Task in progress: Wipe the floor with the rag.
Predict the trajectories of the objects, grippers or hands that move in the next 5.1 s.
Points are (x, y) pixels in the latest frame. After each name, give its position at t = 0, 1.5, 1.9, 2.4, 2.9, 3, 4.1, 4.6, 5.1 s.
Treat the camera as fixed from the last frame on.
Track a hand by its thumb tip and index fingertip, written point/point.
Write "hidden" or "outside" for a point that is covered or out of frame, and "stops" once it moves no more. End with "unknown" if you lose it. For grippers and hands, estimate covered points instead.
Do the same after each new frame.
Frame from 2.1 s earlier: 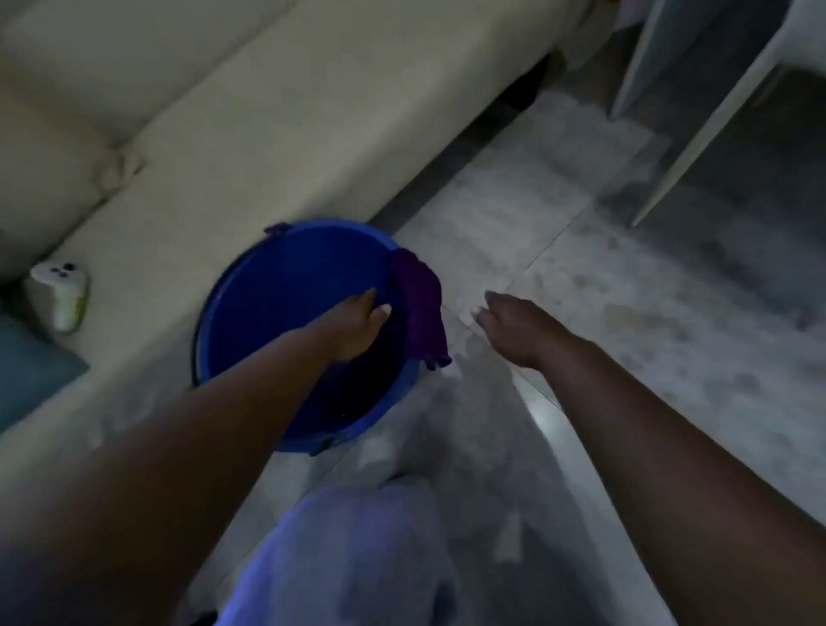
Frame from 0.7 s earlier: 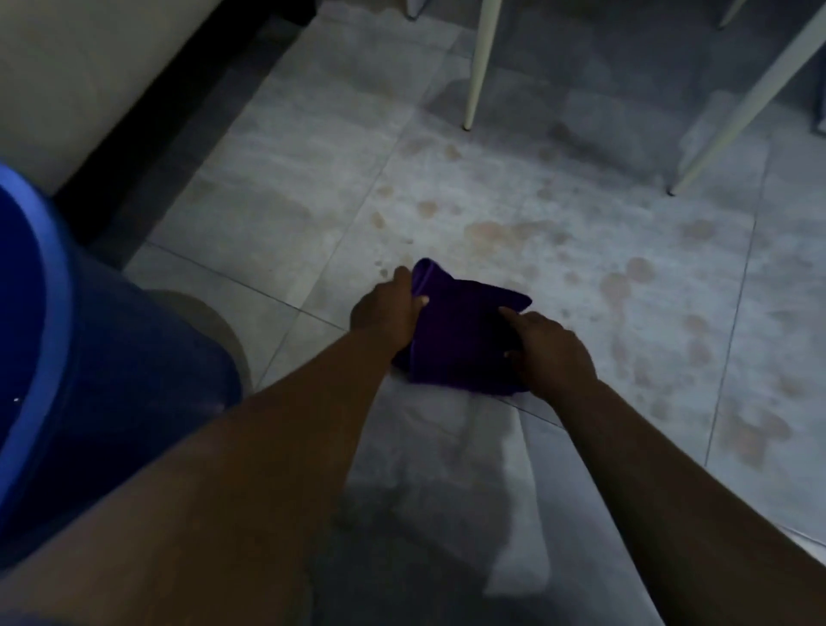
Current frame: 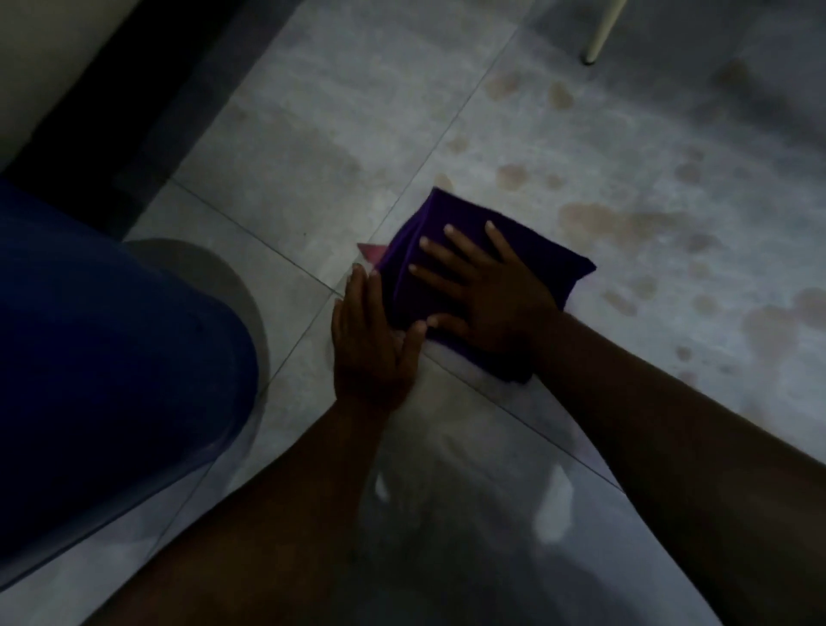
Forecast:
purple rag: (480, 280) (570, 123) (569, 227) (637, 141) (785, 63) (772, 51) (788, 478) outside (796, 573)
left hand: (419, 314)/(371, 273) (450, 234)/(403, 203) (451, 233)/(403, 201) (571, 179)/(517, 141) (582, 186)/(517, 143) (581, 186)/(517, 142) (580, 220)/(542, 169) (668, 327)/(648, 264) (702, 307)/(677, 260)
right hand: (432, 317)/(419, 268) (522, 129)/(527, 90) (539, 261)/(518, 222) (591, 156)/(587, 112) (730, 72)/(739, 29) (718, 55)/(731, 12) (728, 503)/(717, 433) (785, 622)/(779, 539) (758, 608)/(752, 528)

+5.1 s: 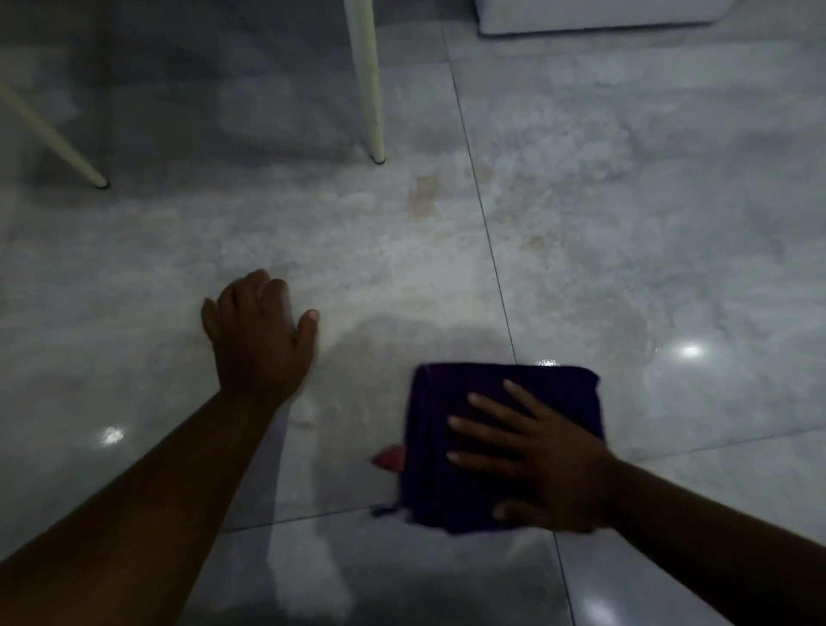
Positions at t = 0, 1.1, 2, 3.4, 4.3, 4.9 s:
purple rag: (501, 445) (423, 232) (476, 113) (699, 364) (458, 274) (413, 317)
left hand: (310, 316)/(278, 291) (349, 284)/(324, 241) (360, 285)/(330, 243) (294, 369)/(256, 324) (190, 423)/(152, 375) (106, 458)/(62, 415)
right hand: (489, 499)/(452, 443) (389, 267)/(368, 230) (439, 134)/(433, 97) (654, 389)/(644, 328) (420, 312)/(410, 244) (384, 359)/(358, 295)

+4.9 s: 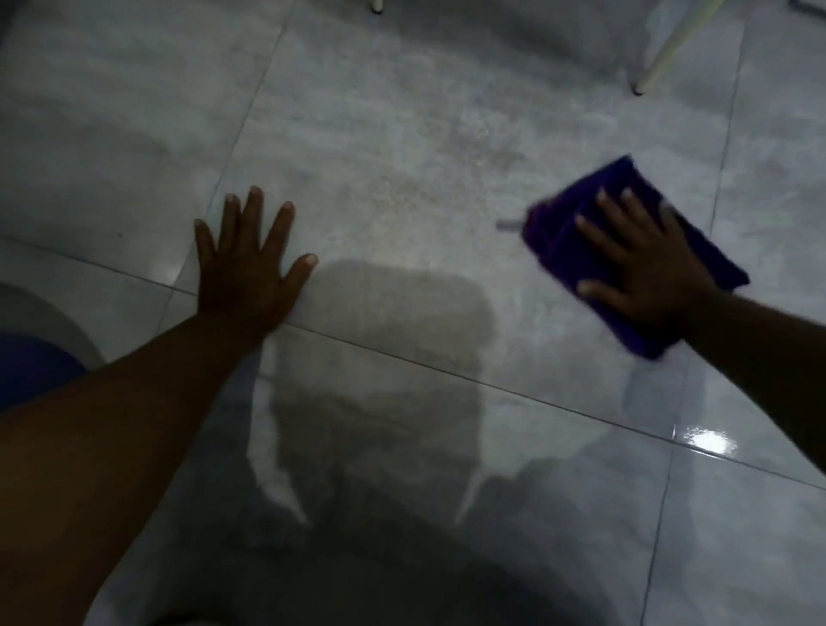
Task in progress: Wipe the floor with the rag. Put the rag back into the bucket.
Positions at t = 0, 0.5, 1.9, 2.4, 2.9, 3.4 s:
purple rag: (630, 254) (472, 372) (573, 401) (627, 307) (631, 321) (541, 121)
left hand: (306, 259)/(283, 207) (266, 251)/(232, 204) (410, 287)/(389, 242) (456, 249)/(427, 238) (598, 275)/(562, 280) (587, 41)/(592, 8)
right hand: (578, 282)/(576, 215) (462, 431)/(418, 378) (542, 453)/(518, 380) (579, 340)/(569, 271) (673, 335)/(717, 325) (558, 182)/(474, 223)

